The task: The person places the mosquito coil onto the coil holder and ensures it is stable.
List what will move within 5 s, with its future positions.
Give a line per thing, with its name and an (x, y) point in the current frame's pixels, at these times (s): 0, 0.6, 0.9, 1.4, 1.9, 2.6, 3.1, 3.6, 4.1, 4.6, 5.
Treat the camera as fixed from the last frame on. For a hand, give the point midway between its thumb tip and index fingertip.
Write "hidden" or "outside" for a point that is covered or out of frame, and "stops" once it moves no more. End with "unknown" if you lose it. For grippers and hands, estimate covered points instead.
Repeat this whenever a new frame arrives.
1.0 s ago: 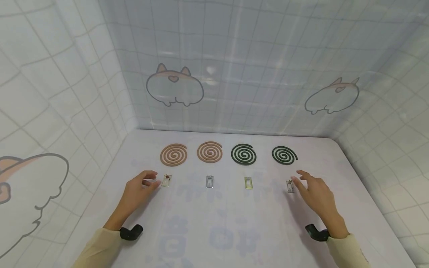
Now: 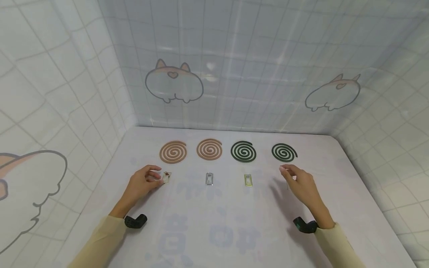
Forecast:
right hand: (277, 169) (266, 164) (260, 163) (252, 162) (242, 162) (226, 161) (213, 159) (202, 158) (186, 159) (174, 158) (171, 156)

